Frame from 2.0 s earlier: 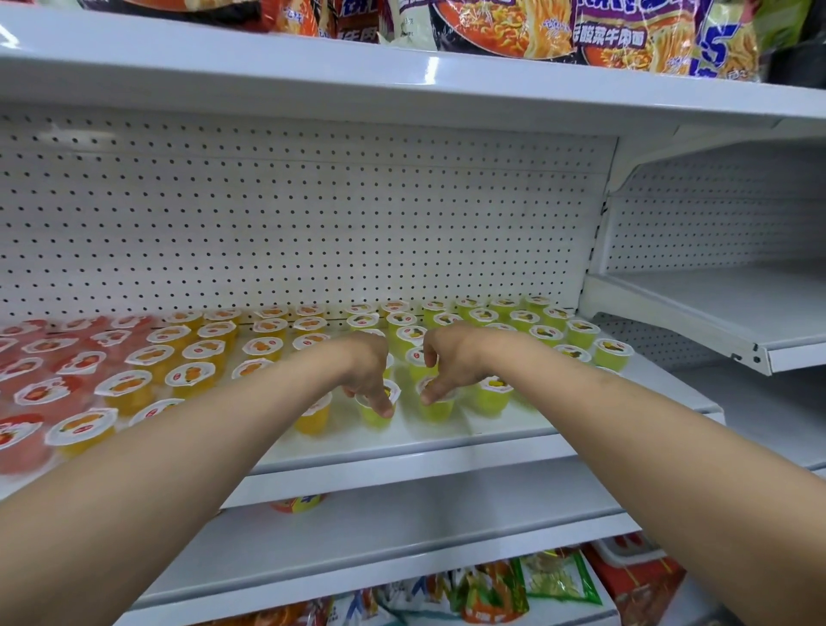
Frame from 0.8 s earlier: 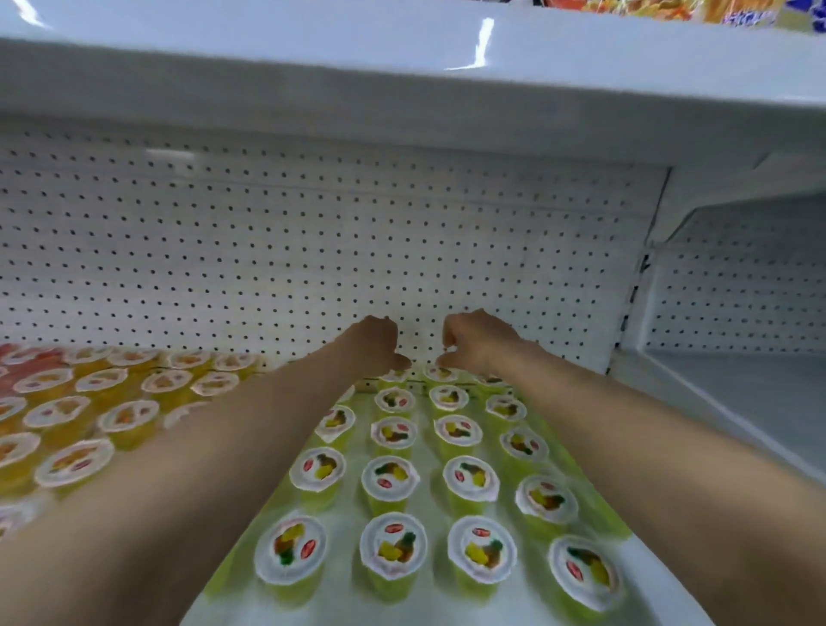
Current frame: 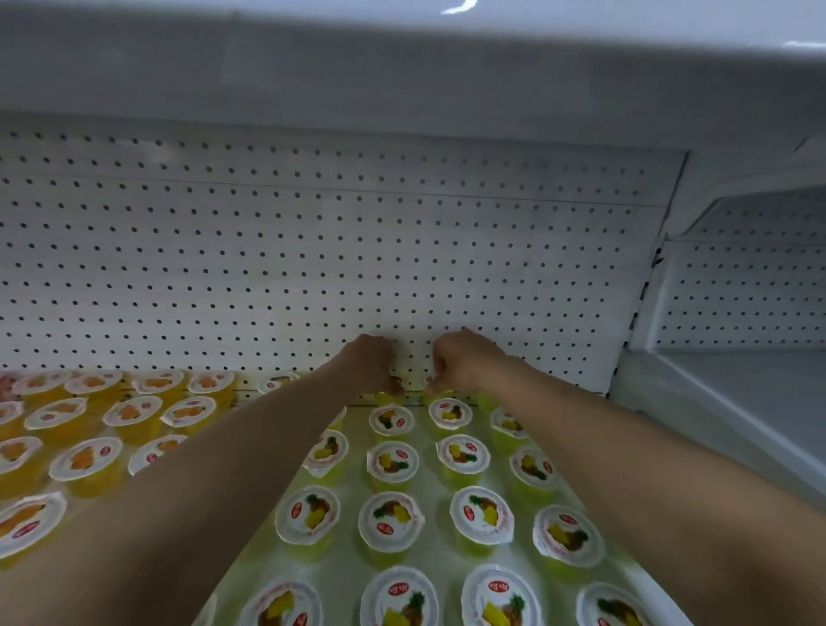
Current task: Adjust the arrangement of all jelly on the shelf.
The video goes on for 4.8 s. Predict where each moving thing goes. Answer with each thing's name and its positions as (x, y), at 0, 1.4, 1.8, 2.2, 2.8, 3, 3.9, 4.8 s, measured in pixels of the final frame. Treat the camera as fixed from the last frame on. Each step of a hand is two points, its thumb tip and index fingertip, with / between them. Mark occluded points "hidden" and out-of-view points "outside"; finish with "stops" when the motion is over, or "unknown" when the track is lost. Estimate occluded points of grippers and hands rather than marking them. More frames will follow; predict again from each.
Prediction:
left hand: (403, 391)/(382, 357) (418, 450)/(385, 413) (422, 473)/(388, 445) (425, 467)/(389, 429) (422, 540)/(389, 485) (422, 531)/(391, 482) outside/(407, 560) (500, 395)/(449, 366)
right hand: (428, 387)/(445, 373) (447, 456)/(469, 429) (449, 466)/(467, 437) (450, 462)/(475, 431) (471, 542)/(477, 493) (474, 535)/(477, 487) outside/(483, 561) (537, 398)/(561, 364)

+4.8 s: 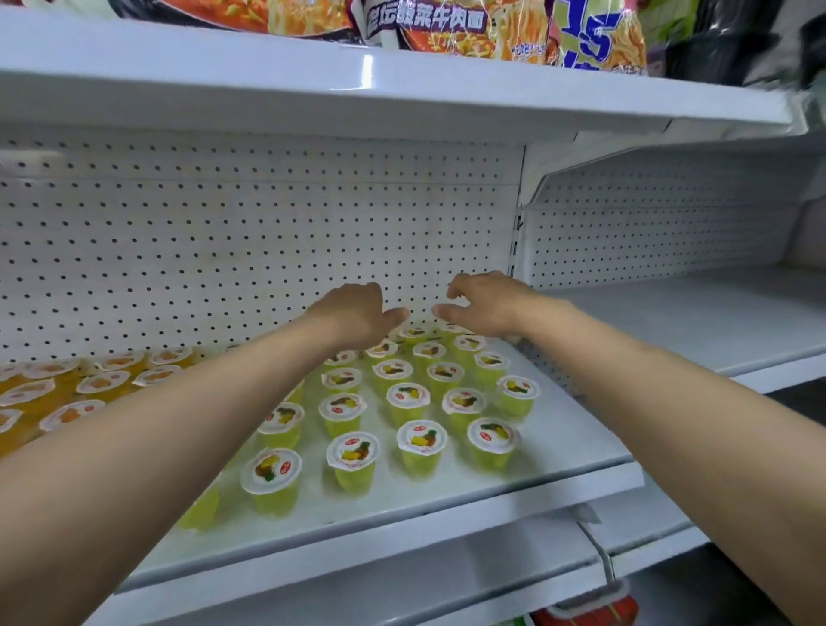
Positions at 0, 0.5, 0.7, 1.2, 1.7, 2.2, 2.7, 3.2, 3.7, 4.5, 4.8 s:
green jelly cup: hidden (420, 333) (417, 337) (413, 339) hidden hidden hidden hidden hidden (438, 331) (438, 331)
left hand: (408, 307)/(374, 301) (430, 317)/(401, 322) (434, 325)/(408, 318) (429, 335)/(407, 312) (438, 350)/(413, 336) (439, 353)/(416, 336) (462, 363)/(430, 349) (461, 372)/(434, 355) (477, 379)/(449, 350) (487, 401)/(459, 379) (476, 391)/(462, 378)
right hand: (432, 306)/(450, 290) (454, 313)/(461, 301) (451, 327)/(460, 320) (449, 332)/(465, 320) (460, 347)/(464, 332) (465, 352)/(468, 336) (476, 357)/(481, 341) (484, 373)/(490, 357) (496, 368)/(501, 351) (511, 394)/(512, 379) (512, 393)/(513, 379)

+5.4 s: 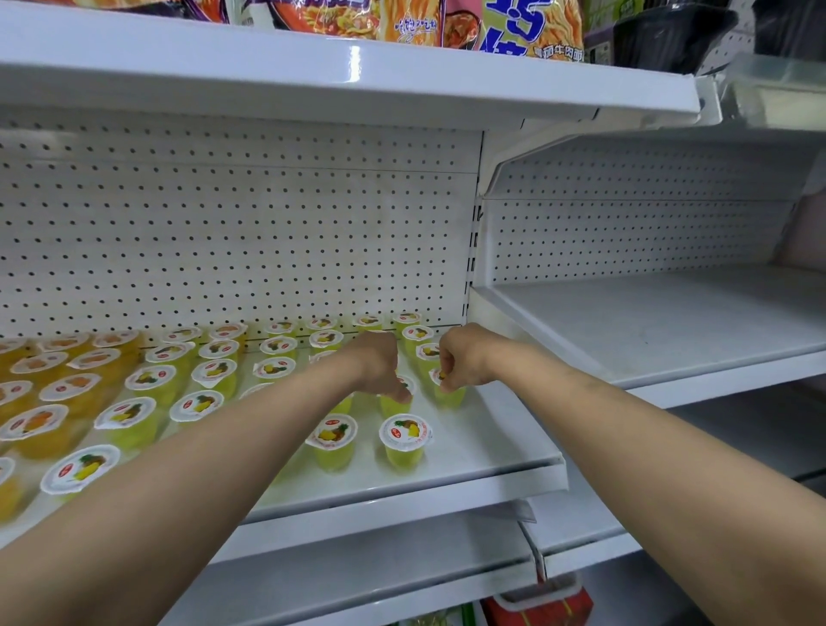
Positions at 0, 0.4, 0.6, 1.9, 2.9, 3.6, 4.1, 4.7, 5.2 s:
green jelly cup: (332, 440) (332, 440) (332, 440) (332, 440) (332, 440) (332, 455) (335, 457) hidden hidden
green jelly cup: (334, 395) (334, 395) (334, 395) (332, 398) (329, 401) (332, 407) (335, 413) hidden hidden
left hand: (412, 398)/(390, 366) (415, 393)/(388, 364) (394, 383)/(365, 358) (347, 386)/(317, 353) (350, 402)/(320, 366) (350, 459)/(336, 413) (208, 325)/(135, 292) unknown
right hand: (441, 389)/(448, 375) (441, 383)/(449, 372) (425, 383)/(435, 367) (395, 391)/(405, 362) (378, 406)/(392, 378) (391, 452)/(384, 400) (260, 320)/(284, 274) unknown

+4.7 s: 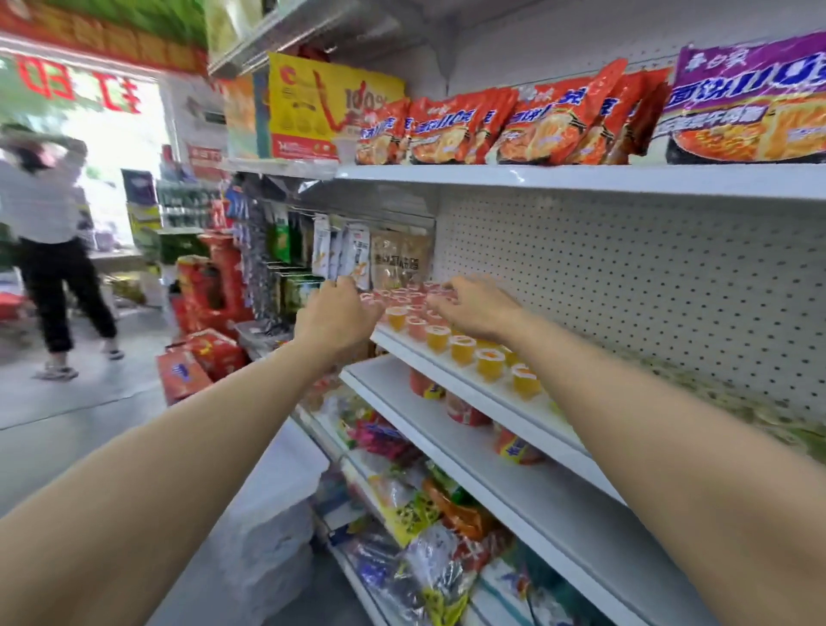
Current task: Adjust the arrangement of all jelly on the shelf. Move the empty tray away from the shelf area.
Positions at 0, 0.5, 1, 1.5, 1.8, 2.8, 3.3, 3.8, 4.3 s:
white plastic tray: (274, 471) (274, 471) (274, 471) (274, 471) (274, 471) (264, 473) (241, 473) (168, 454) (115, 415)
left hand: (382, 299)/(347, 291) (232, 286)/(203, 282) (196, 295)/(173, 285) (195, 315)/(175, 312) (200, 371)/(184, 375) (218, 473)/(208, 486) (183, 470)/(176, 475) (102, 454)/(89, 464) (43, 414)/(30, 423)
right hand: (426, 296)/(445, 282) (263, 277)/(288, 266) (218, 292)/(237, 277) (226, 312)/(237, 305) (246, 359)/(256, 355) (291, 442)/(302, 440) (276, 438)/(282, 434) (211, 419)/(219, 414) (162, 387)/(169, 382)

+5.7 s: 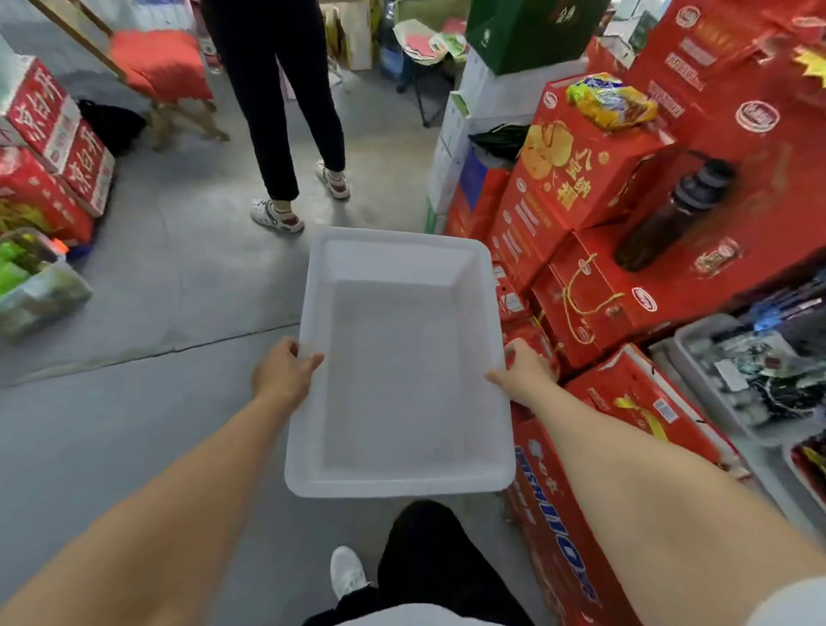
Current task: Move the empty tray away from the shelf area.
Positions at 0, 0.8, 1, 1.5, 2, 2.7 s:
white plastic tray: (400, 361) (429, 215) (417, 224) (370, 289) (387, 338) (400, 351)
left hand: (318, 352)/(301, 358) (384, 202)/(372, 204) (385, 203)/(375, 201) (352, 259)/(345, 254) (373, 309)/(369, 305) (386, 325)/(383, 321)
right hand: (488, 371)/(504, 361) (479, 270)/(494, 269) (449, 286)/(465, 293) (376, 348)/(389, 359) (386, 388)/(395, 395) (399, 393)/(408, 401)

